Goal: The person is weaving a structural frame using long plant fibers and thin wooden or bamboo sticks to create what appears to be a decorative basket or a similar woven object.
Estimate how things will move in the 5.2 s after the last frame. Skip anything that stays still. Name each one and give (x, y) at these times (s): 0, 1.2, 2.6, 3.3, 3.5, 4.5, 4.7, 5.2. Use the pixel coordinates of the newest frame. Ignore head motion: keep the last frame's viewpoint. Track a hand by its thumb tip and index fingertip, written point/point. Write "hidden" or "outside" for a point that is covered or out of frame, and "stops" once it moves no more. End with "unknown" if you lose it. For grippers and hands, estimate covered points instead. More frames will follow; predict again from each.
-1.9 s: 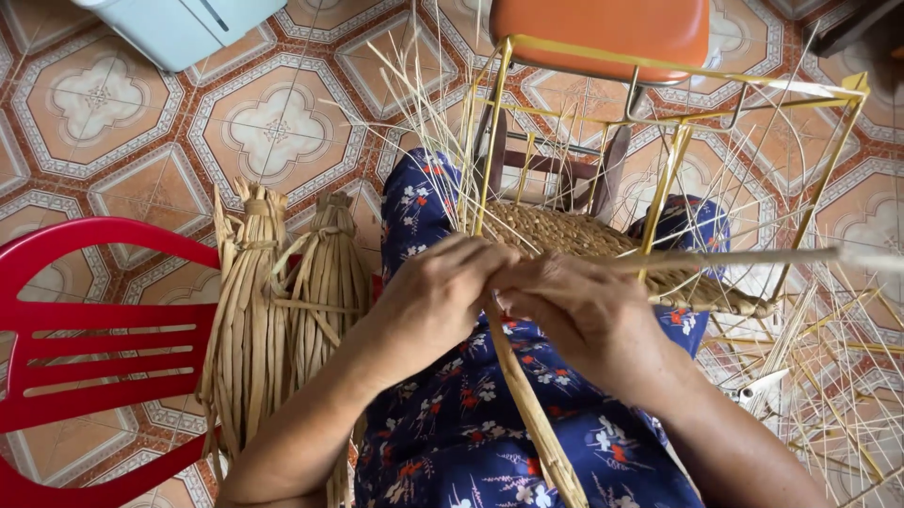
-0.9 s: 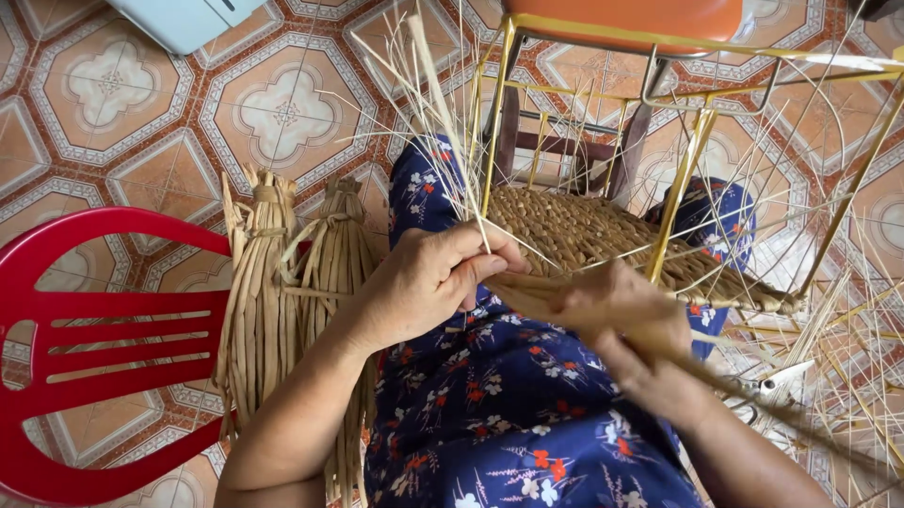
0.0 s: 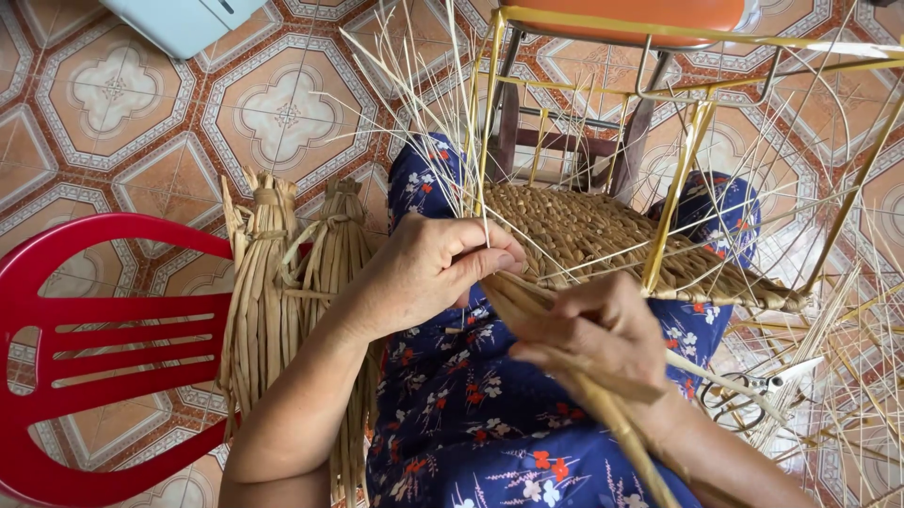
long flat fiber weaving strands: (579, 360) (634, 279) (609, 224) (575, 303) (575, 302) (655, 234) (655, 217) (651, 296)
left hand: (507, 255)/(516, 255) (518, 284)/(521, 268) (523, 265)/(522, 260) (517, 258)/(520, 257) (524, 263)/(482, 253) (538, 264)/(527, 260) (534, 263)/(524, 258) (545, 279)/(533, 272)
right hand: (532, 345)/(536, 322) (556, 281)/(563, 269) (541, 254)/(539, 248) (611, 314)/(565, 269) (621, 320)/(574, 281) (578, 316)/(585, 266) (576, 308)/(590, 264) (575, 283)/(551, 276)

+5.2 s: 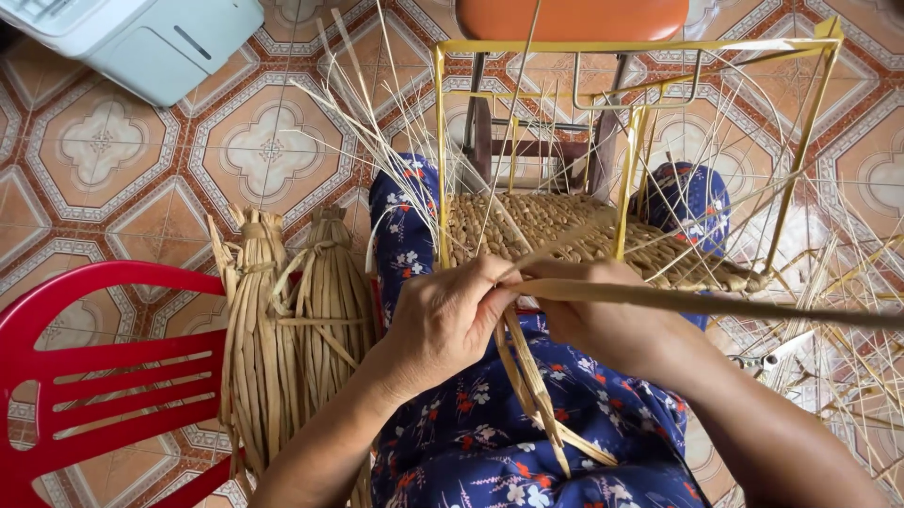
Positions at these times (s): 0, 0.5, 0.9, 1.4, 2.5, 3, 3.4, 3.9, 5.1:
long flat fiber weaving strands: (621, 294) (606, 315) (596, 285) (571, 286) (628, 266) (624, 283) (625, 276) (626, 309) (595, 297)
left hand: (518, 288)/(505, 282) (519, 300)/(509, 290) (533, 267)/(522, 267) (511, 284)/(514, 256) (539, 269)/(530, 265) (544, 283)/(531, 267) (544, 281)/(530, 275) (541, 286)/(535, 271) (540, 262)/(550, 255)
right hand: (550, 288)/(528, 283) (541, 285)/(540, 281) (584, 275)/(590, 274) (593, 298)/(594, 283) (596, 317)/(603, 297) (542, 298)/(542, 275) (554, 285)/(568, 261) (538, 301)/(545, 278) (608, 317)/(607, 295)

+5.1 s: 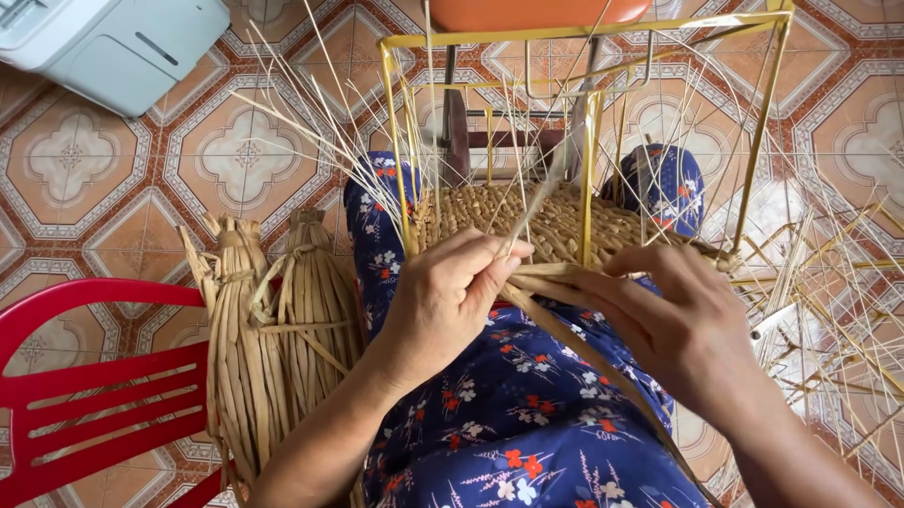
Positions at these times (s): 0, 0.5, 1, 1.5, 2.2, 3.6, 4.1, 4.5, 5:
long flat fiber weaving strands: (572, 289) (589, 294) (603, 225) (598, 263) (578, 269) (577, 248) (562, 351) (594, 365) (594, 369)
left hand: (513, 258)/(523, 250) (540, 289)/(536, 283) (530, 271)/(520, 245) (537, 260)/(524, 258) (546, 306)/(501, 264) (573, 278)/(551, 277) (560, 246)/(544, 256) (562, 245)/(551, 248) (570, 268)/(567, 264)
right hand: (587, 309)/(585, 286) (610, 308)/(611, 289) (570, 297)/(577, 256) (578, 281)/(578, 268) (610, 261)/(633, 252) (582, 258)/(585, 240) (582, 338)/(571, 318) (613, 260)/(614, 206) (584, 265)/(594, 217)

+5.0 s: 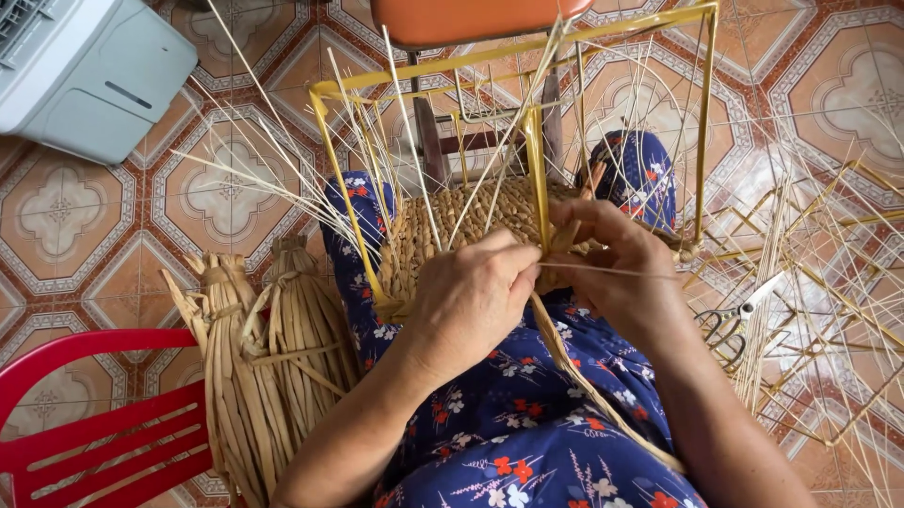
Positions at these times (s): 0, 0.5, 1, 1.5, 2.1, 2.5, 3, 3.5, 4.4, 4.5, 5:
long flat fiber weaving strands: (572, 364) (595, 358) (594, 365) (669, 257) (677, 244) (678, 291) (685, 291) (649, 243) (600, 302) (597, 311) (603, 281)
left hand: (537, 265)/(534, 261) (537, 307)/(533, 257) (512, 291)/(535, 257) (537, 275)/(547, 265) (549, 280)/(551, 263) (554, 279)/(553, 276) (553, 282)/(556, 272) (562, 265)/(559, 264) (554, 266)/(561, 263) (554, 262)/(559, 259) (587, 290)/(571, 279)
right hand: (551, 261)/(556, 211) (571, 269)/(578, 272) (603, 323)/(615, 306) (609, 306)/(606, 276) (602, 271)/(625, 282) (579, 271)/(593, 262) (580, 267)/(580, 240) (719, 266)/(690, 277) (638, 337)/(644, 310) (611, 363)/(612, 330) (631, 304)/(622, 284)

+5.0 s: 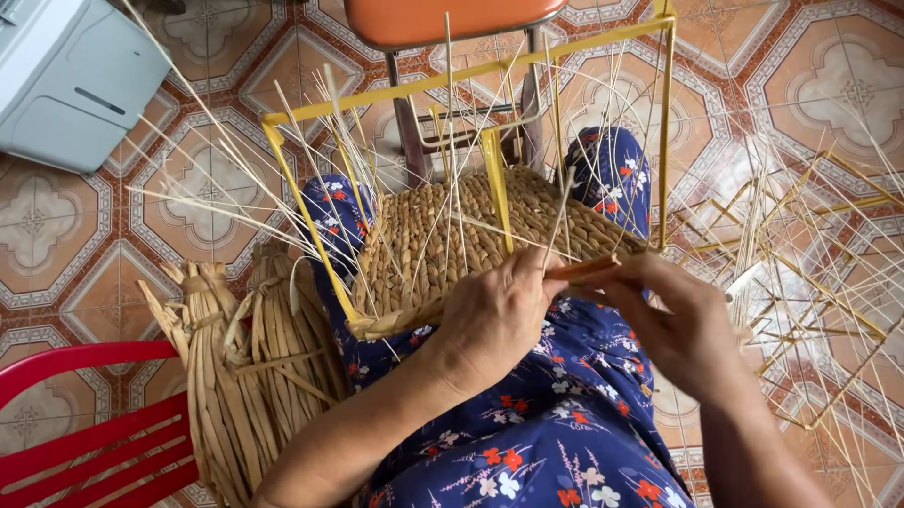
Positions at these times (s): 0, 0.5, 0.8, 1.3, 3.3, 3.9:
yellow wire basket frame with woven base: (487, 198) (487, 199) (479, 196) (485, 196) (423, 235) (423, 235)
tied bundle of dried fibers: (292, 357) (292, 357) (292, 357) (292, 357) (292, 357) (229, 386)
long flat fiber weaving strands: (582, 271) (567, 264) (585, 248) (581, 272) (569, 297) (569, 297)
left hand: (563, 281)/(546, 272) (554, 272)/(546, 262) (558, 256)/(551, 253) (565, 254)/(569, 247) (292, 315)/(208, 325) (254, 377)/(179, 363)
right hand: (606, 294)/(596, 274) (572, 276)/(581, 264) (584, 284)/(581, 270) (603, 266)/(616, 263) (662, 316)/(671, 278) (526, 340)/(523, 332)

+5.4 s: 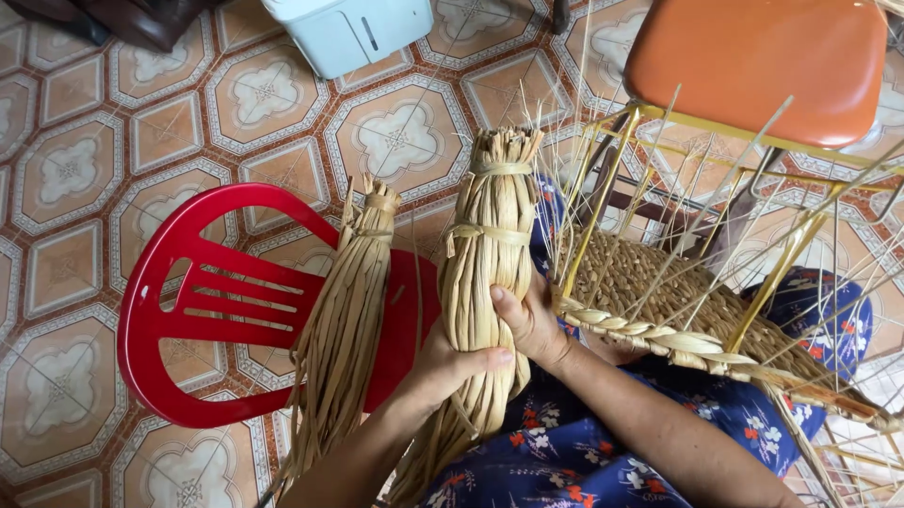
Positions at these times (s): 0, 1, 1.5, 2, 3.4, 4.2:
tied bundle of dried fibers: (484, 289) (427, 306) (423, 308) (444, 319) (422, 317) (415, 303)
left hand: (502, 355)/(499, 309) (444, 338)/(392, 297) (442, 337)/(399, 298) (457, 357)/(423, 314) (434, 338)/(393, 305) (428, 334)/(406, 310)
right hand: (492, 288)/(490, 248) (462, 290)/(482, 268) (468, 306)/(474, 293) (467, 311)/(470, 298) (482, 284)/(483, 291) (459, 329)/(460, 319)

